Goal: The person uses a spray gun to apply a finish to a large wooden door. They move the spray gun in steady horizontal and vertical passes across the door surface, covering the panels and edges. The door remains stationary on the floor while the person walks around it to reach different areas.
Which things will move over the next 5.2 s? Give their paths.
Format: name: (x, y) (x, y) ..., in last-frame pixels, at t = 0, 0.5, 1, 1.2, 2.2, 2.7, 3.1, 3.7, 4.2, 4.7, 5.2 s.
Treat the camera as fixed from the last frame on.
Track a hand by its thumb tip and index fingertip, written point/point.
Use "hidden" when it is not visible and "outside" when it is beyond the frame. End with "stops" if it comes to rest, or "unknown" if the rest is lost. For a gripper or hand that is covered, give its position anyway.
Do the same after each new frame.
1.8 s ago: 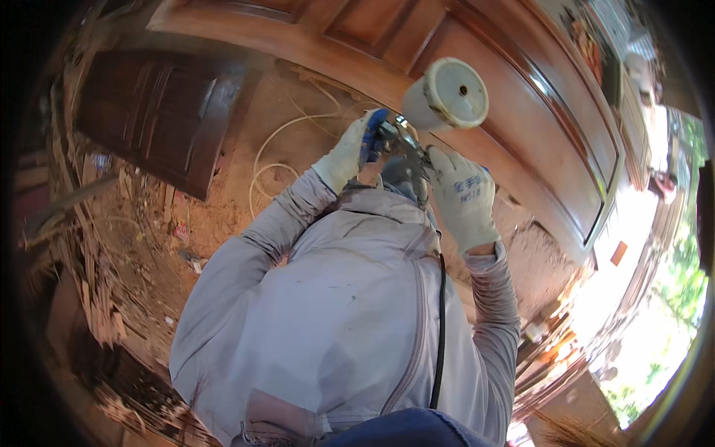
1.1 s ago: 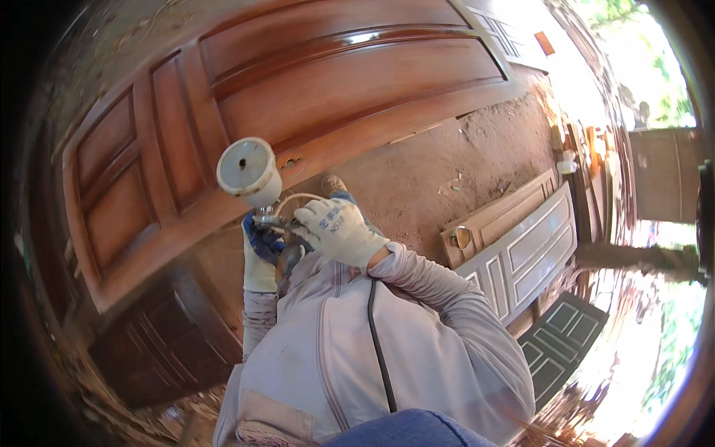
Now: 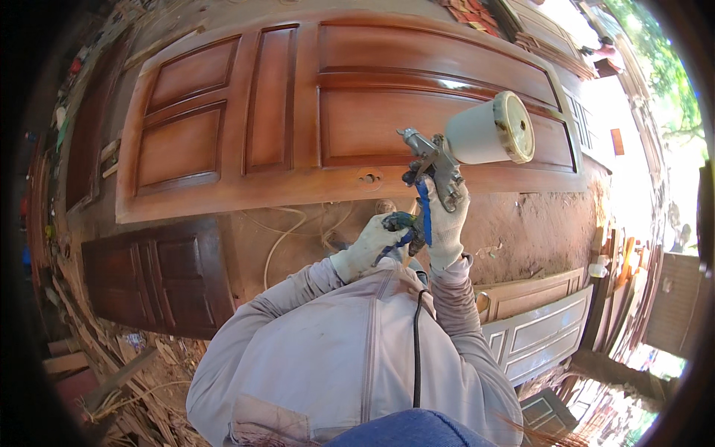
metal spray gun with white cup: (447, 156) (436, 151) (450, 132) (426, 117) (455, 132) (500, 147) (513, 163) (492, 178) (456, 198) (503, 222) (459, 222)
thin cream air hose: (391, 244) (388, 252) (343, 243) (349, 241) (348, 245) (348, 245) (351, 244) (343, 249) (344, 253) (343, 257) (350, 258)
left hand: (409, 230)/(415, 226) (409, 230)/(417, 227) (317, 258)/(321, 253) (325, 265)/(325, 257) (311, 245)/(312, 235) (313, 233)/(313, 222) (322, 230)/(323, 223) (316, 233)/(316, 227) (315, 233)/(318, 228) (317, 236)/(320, 229) (329, 236)/(332, 231)
right hand: (421, 176)/(431, 150) (413, 175)/(420, 150) (434, 148)/(433, 141) (414, 131)/(411, 128) (443, 148)/(443, 134) (486, 159)/(486, 153) (495, 174)/(502, 159) (476, 191)/(477, 183) (437, 217)/(445, 198) (479, 234)/(491, 223) (444, 240)/(453, 220)

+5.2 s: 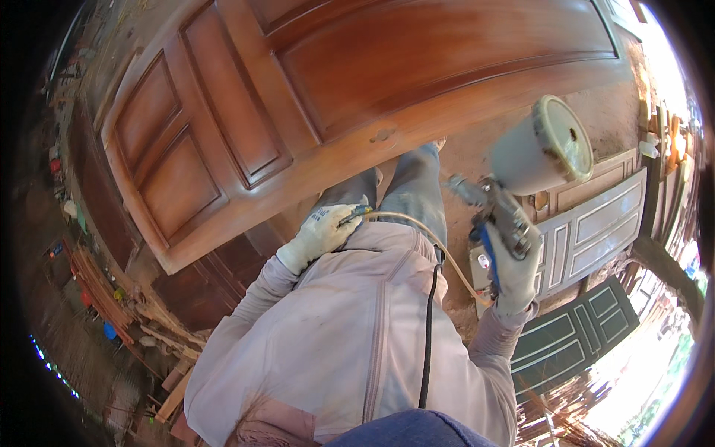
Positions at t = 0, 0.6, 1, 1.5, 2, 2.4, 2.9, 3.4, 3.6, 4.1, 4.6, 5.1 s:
metal spray gun with white cup: (505, 194) (636, 143) (623, 131) (608, 120) (640, 124) (594, 114) (648, 101) (600, 79) (620, 74) (611, 70) (635, 60) (574, 35)
thin cream air hose: (393, 215) (501, 189) (512, 182) (512, 170) (520, 166) (511, 164) (536, 150) (530, 136) (532, 135) (538, 133) (538, 128) (526, 127)
left hand: (361, 221)/(362, 211) (470, 193)/(468, 186) (488, 192)/(480, 187) (489, 177)/(482, 169) (496, 174)/(490, 168) (487, 170)/(479, 162) (514, 157)/(507, 150) (515, 148)/(504, 137) (513, 146)/(504, 137) (521, 142)/(511, 134) (520, 140)/(509, 134) (505, 140)/(496, 134)
right hand: (488, 223)/(496, 190) (624, 151)/(622, 147) (612, 149)/(613, 131) (600, 136)/(598, 121) (627, 127)/(632, 112) (593, 131)/(586, 113) (637, 104)/(637, 94) (601, 100)/(594, 78) (615, 88)/(612, 75) (607, 83)/(602, 66) (626, 65)/(624, 56) (579, 54)/(567, 36)

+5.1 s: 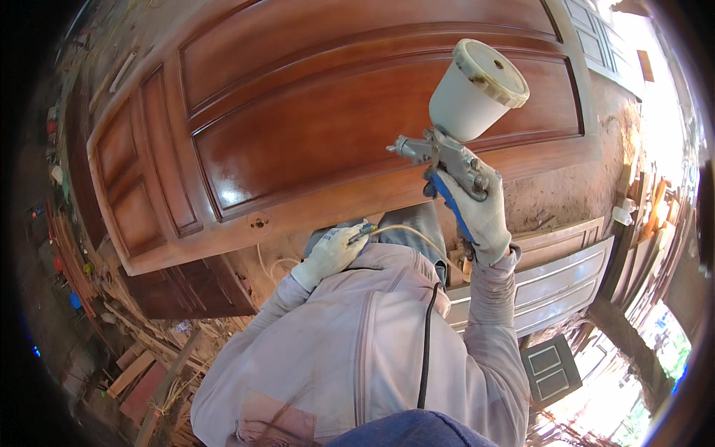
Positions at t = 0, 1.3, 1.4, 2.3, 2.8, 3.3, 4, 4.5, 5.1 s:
metal spray gun with white cup: (449, 143) (598, 161) (603, 158) (614, 171) (603, 190) (628, 199) (626, 210) (612, 207) (628, 179)
thin cream air hose: (400, 227) (493, 217) (495, 211) (496, 213) (494, 217) (499, 218) (504, 223) (507, 226) (503, 209)
left hand: (366, 240)/(364, 230) (467, 225)/(463, 217) (468, 223)/(463, 215) (470, 216)/(463, 211) (467, 217)/(463, 209) (471, 220)/(468, 212) (478, 220)/(476, 211) (483, 223)/(479, 215) (476, 213)/(475, 203)
right hand: (441, 173)/(440, 144) (590, 178)/(589, 161) (593, 174)/(593, 158) (605, 179)/(604, 169) (596, 203)/(598, 184) (616, 199)/(621, 188) (613, 216)/(618, 205) (601, 220)/(606, 203) (620, 180)/(618, 176)

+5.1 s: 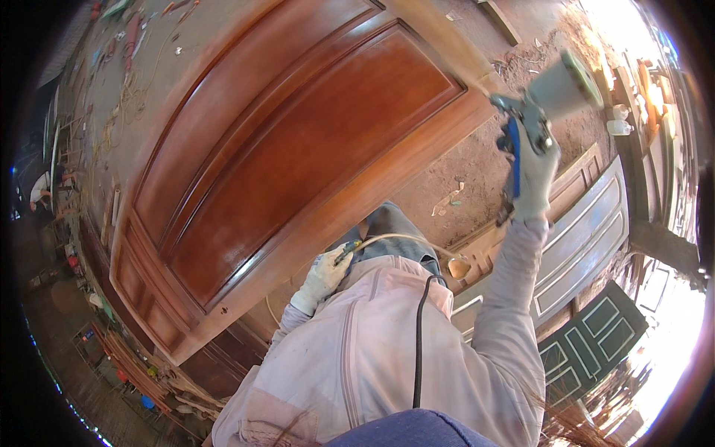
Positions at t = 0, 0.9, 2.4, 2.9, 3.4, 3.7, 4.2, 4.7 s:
metal spray gun with white cup: (534, 112) (544, 203) (582, 178) (569, 207) (432, 308) (337, 333) (439, 283) (385, 316)
thin cream air hose: (391, 236) (428, 280) (463, 267) (451, 277) (386, 319) (357, 331) (367, 330) (369, 322)
left hand: (352, 256)/(355, 244) (394, 288)/(394, 279) (433, 281)/(430, 272) (419, 291)/(420, 281) (360, 333)/(361, 323) (336, 347)/(337, 337) (345, 344)/(346, 332) (347, 334)/(348, 324)
right hand: (518, 122)/(517, 117) (527, 222)/(527, 208) (571, 191)/(568, 181) (553, 222)/(557, 200) (425, 325)/(422, 304) (345, 350)/(339, 337) (427, 294)/(428, 283) (382, 329)/(379, 317)

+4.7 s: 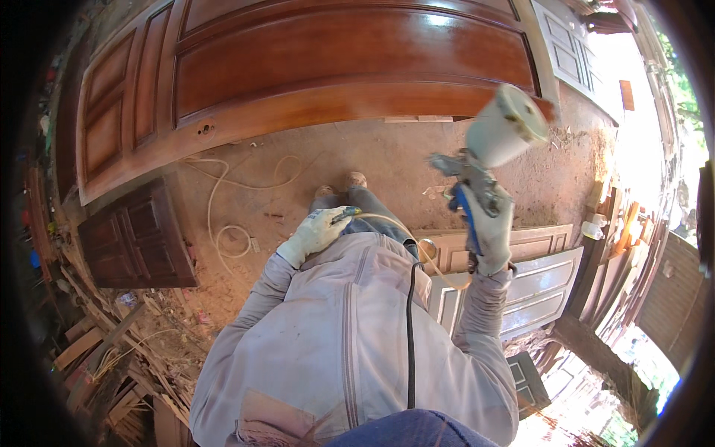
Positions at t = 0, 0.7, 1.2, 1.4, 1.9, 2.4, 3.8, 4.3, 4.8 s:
metal spray gun with white cup: (478, 168) (548, 156) (293, 147) (205, 157) (245, 165) (325, 198) (233, 180) (129, 196) (137, 212)
thin cream air hose: (383, 217) (375, 218) (262, 229) (234, 233) (235, 237) (249, 247) (240, 235) (183, 226) (158, 245)
left hand: (350, 220)/(353, 211) (340, 223)/(343, 215) (234, 238)/(241, 230) (210, 245)/(215, 236) (212, 246)/(217, 236) (225, 250)/(232, 242) (204, 239)/(212, 233) (171, 238)/(177, 232) (145, 247)/(154, 241)
right hand: (465, 184)/(464, 172) (528, 160)/(533, 146) (281, 169)/(287, 154) (201, 181)/(206, 166) (237, 185)/(243, 179) (307, 210)/(316, 188) (220, 203)/(227, 177) (131, 216)/(133, 203) (140, 220)/(144, 210)

